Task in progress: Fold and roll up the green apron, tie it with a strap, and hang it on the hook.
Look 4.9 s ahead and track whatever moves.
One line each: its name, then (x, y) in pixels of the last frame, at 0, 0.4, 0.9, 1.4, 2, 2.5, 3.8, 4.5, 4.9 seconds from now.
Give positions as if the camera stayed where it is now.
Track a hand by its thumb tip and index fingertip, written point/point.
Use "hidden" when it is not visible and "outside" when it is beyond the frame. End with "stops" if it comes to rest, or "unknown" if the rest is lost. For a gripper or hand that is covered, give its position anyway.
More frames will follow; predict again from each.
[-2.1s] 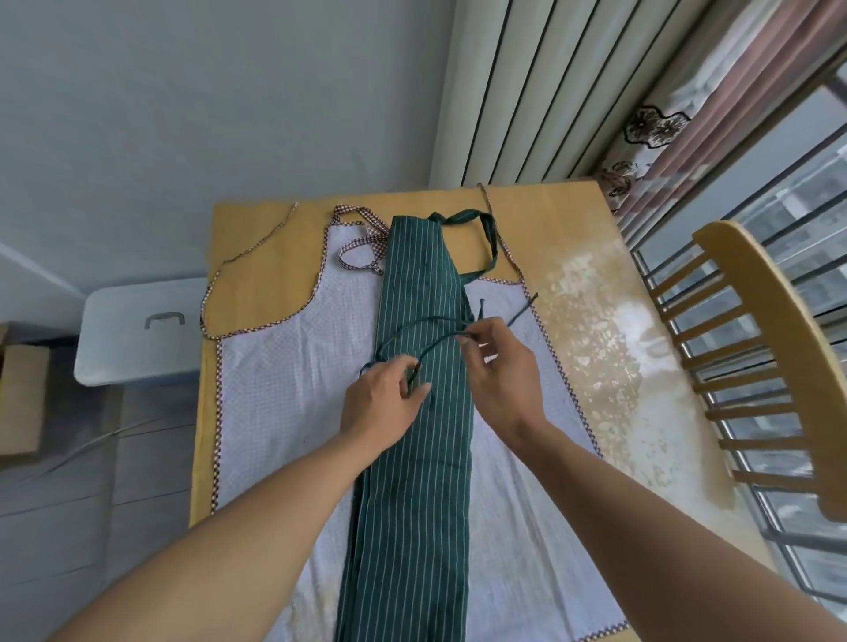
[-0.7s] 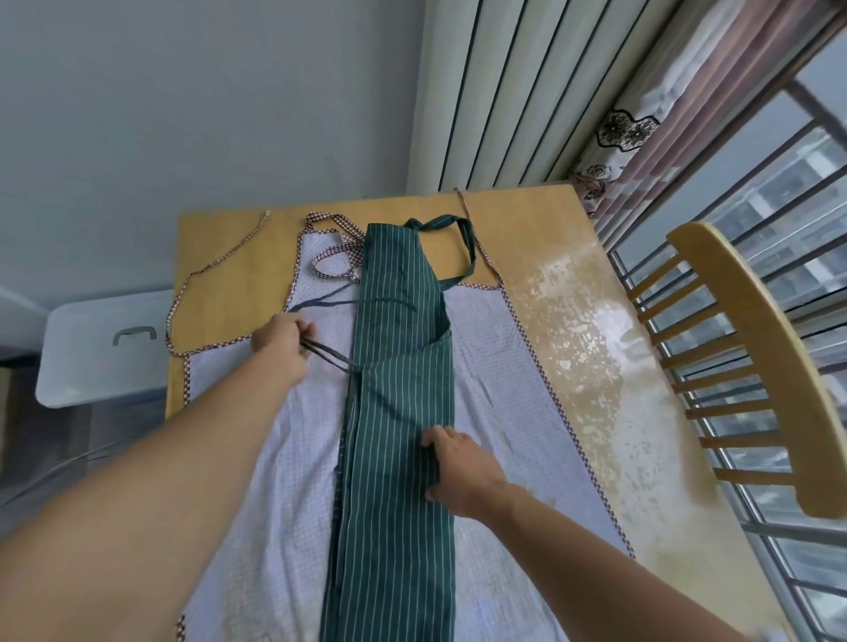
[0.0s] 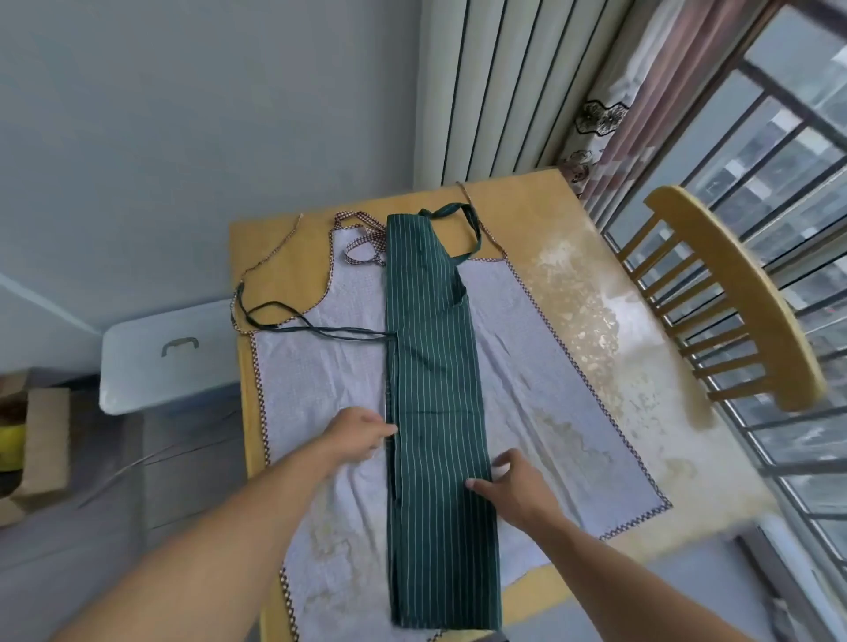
green striped apron: (437, 417) (434, 423) (425, 370) (429, 399) (413, 501) (402, 423) (427, 354) (433, 437) (426, 453)
left hand: (392, 431)/(383, 430) (422, 514)/(422, 519) (372, 470)/(402, 434) (444, 488)/(445, 443) (420, 466)/(418, 452) (380, 348)/(383, 349) (424, 291)/(431, 282) (438, 517)/(442, 502) (430, 544)/(423, 535)
right hand: (469, 477)/(497, 464) (491, 504)/(490, 486) (471, 417)/(470, 413) (462, 459)/(464, 436) (458, 458)/(460, 441) (426, 342)/(429, 349) (459, 316)/(451, 291) (448, 470)/(465, 462) (452, 480)/(466, 491)

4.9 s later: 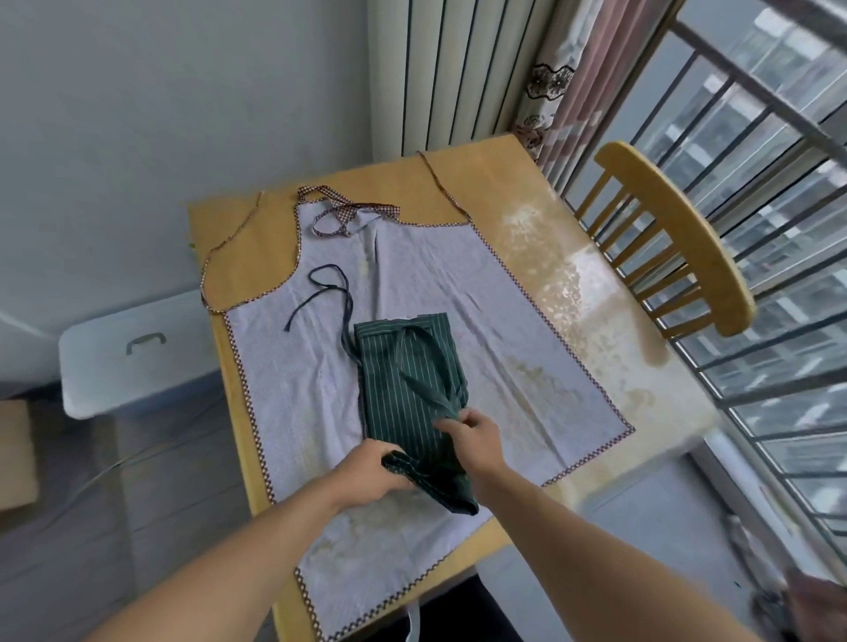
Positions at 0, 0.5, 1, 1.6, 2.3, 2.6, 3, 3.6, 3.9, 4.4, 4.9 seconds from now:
green striped apron: (410, 404) (411, 396) (414, 385) (418, 362) (413, 363) (410, 362) (409, 347) (411, 357) (419, 352) (417, 356) (446, 364)
left hand: (422, 484)/(414, 478) (420, 468)/(412, 469) (412, 399)/(401, 377) (410, 333)/(399, 327) (402, 347)/(398, 339) (389, 332)/(380, 331) (379, 337)/(377, 337) (395, 368)/(353, 342) (378, 360)/(414, 319) (432, 375)/(411, 319) (419, 334)/(410, 321)
right hand: (437, 426)/(451, 434) (550, 471)/(567, 474) (530, 295)/(507, 312) (483, 260)/(472, 266) (453, 381)/(464, 365) (431, 366)/(432, 353) (430, 324)/(436, 331) (436, 329)/(455, 339) (443, 265)/(441, 240) (435, 360)/(449, 356) (459, 342)/(477, 335)

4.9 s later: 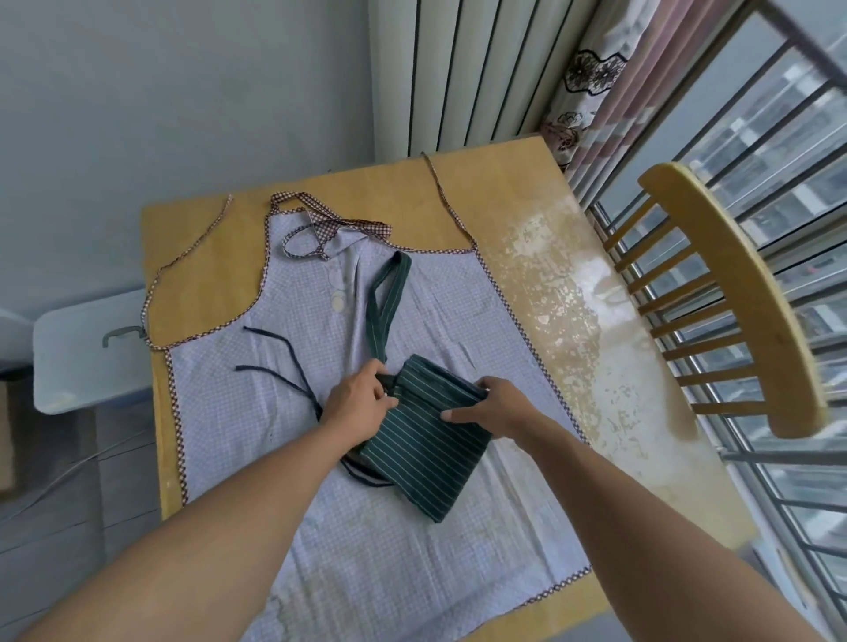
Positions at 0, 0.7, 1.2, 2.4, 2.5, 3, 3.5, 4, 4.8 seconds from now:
green striped apron: (423, 437) (414, 444) (398, 468) (397, 477) (395, 479) (406, 429) (396, 461) (378, 481) (464, 441)
left hand: (396, 395)/(388, 375) (404, 394)/(411, 407) (367, 448)/(387, 438) (369, 454)/(356, 416) (372, 455)/(354, 416) (355, 427)/(372, 393) (374, 477)/(350, 444) (393, 506)/(396, 498) (448, 406)/(484, 406)
right hand: (441, 416)/(467, 401) (462, 427)/(444, 418) (442, 494)/(423, 479) (415, 495)/(437, 466) (406, 506)/(436, 473) (435, 453)/(444, 418) (416, 477)/(444, 457) (408, 474)/(440, 488) (503, 461)/(523, 429)

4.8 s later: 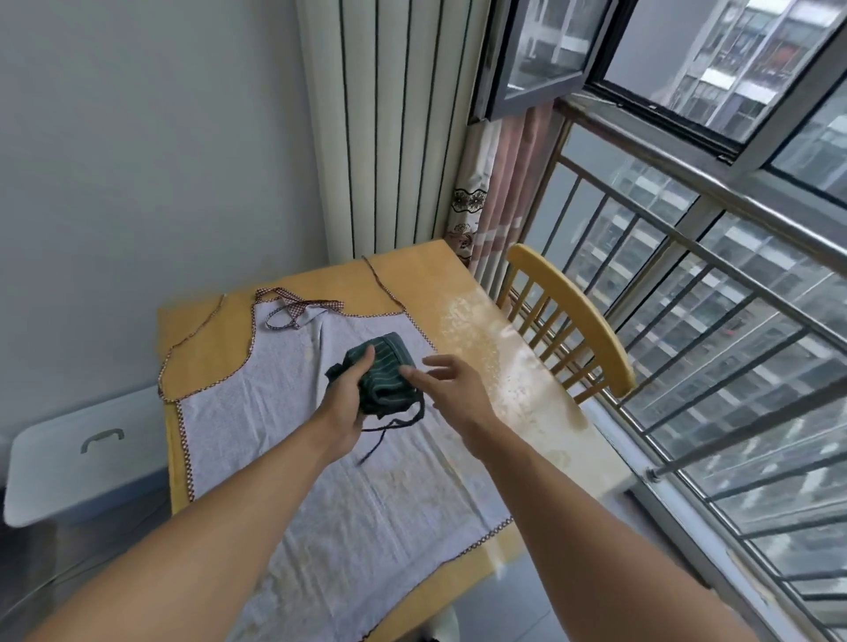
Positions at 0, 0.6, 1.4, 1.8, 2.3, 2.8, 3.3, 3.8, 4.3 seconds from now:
green striped apron: (385, 372) (417, 370) (380, 352) (368, 346) (398, 384) (404, 353) (405, 337) (392, 329) (427, 377)
left hand: (373, 351)/(396, 358) (384, 348)/(416, 370) (377, 332)/(376, 349) (373, 334)/(360, 343) (408, 380)/(402, 365) (415, 339)/(424, 336) (404, 307)/(413, 315) (381, 292)/(391, 314) (443, 339)/(444, 364)
right hand: (401, 367)/(419, 366) (419, 383)/(438, 374) (430, 357)/(423, 366) (421, 362)/(420, 365) (409, 365)/(412, 352) (415, 337)/(423, 341) (417, 364)/(414, 384) (422, 375)/(414, 399) (424, 399)/(440, 409)

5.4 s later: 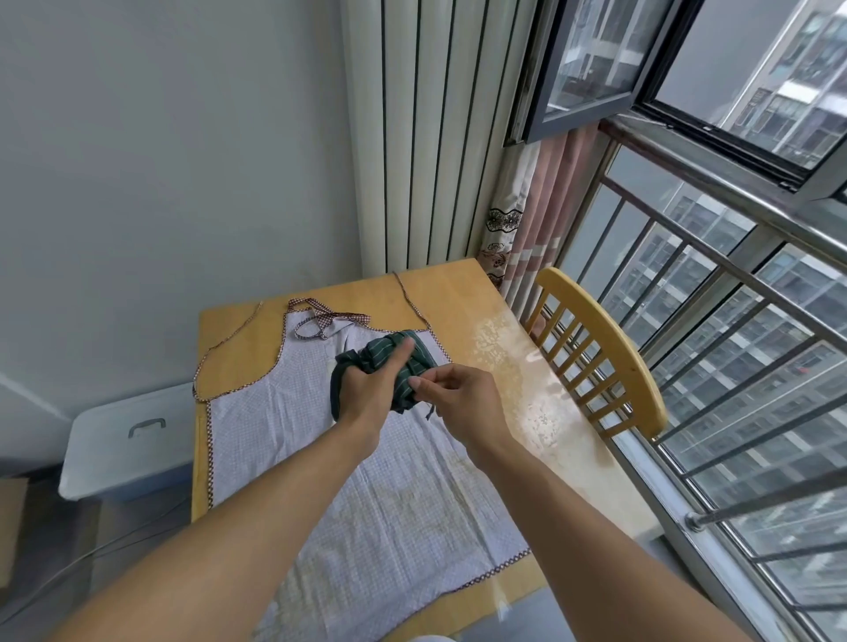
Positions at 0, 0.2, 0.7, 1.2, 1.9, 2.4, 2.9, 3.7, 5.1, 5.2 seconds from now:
green striped apron: (396, 369) (399, 370) (378, 381) (386, 391) (390, 460) (409, 481) (409, 486) (407, 486) (414, 478) (416, 479)
left hand: (410, 337)/(398, 365) (406, 347)/(403, 360) (372, 355)/(371, 381) (392, 367)/(388, 390) (396, 443)/(393, 467) (406, 475)/(407, 509) (403, 495)/(409, 480) (405, 499)/(402, 489) (413, 457)/(408, 471) (416, 460)/(421, 465)
right hand: (410, 375)/(416, 386) (473, 364)/(452, 377) (409, 413)/(409, 400) (408, 402)/(405, 391) (409, 450)/(408, 448) (424, 474)/(428, 482) (420, 486)/(421, 491) (414, 484)/(421, 499) (441, 464)/(438, 467) (437, 463)/(434, 466)

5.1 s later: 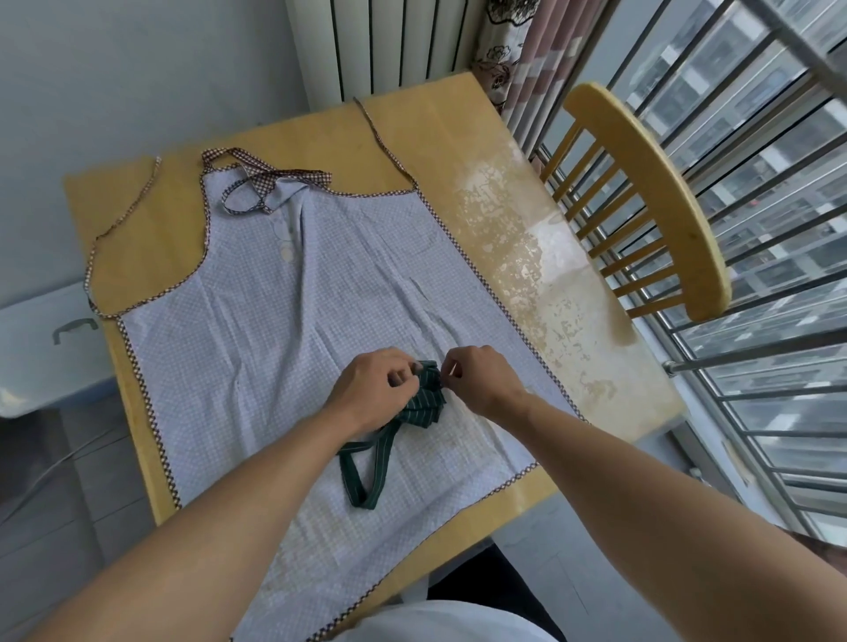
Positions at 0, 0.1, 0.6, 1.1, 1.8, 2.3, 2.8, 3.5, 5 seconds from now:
left hand: (417, 376)/(412, 394) (422, 378)/(427, 382) (421, 371)/(425, 370) (426, 371)/(423, 388) (416, 373)/(414, 364) (415, 388)/(412, 355) (419, 389)/(414, 365) (414, 394)/(411, 383) (418, 398)/(403, 406)
right hand: (450, 374)/(447, 378) (446, 374)/(442, 377) (429, 387)/(427, 383) (420, 368)/(428, 354) (429, 380)/(420, 379) (429, 381)/(418, 380) (428, 383)/(417, 371) (442, 388)/(431, 393) (432, 391)/(435, 400)

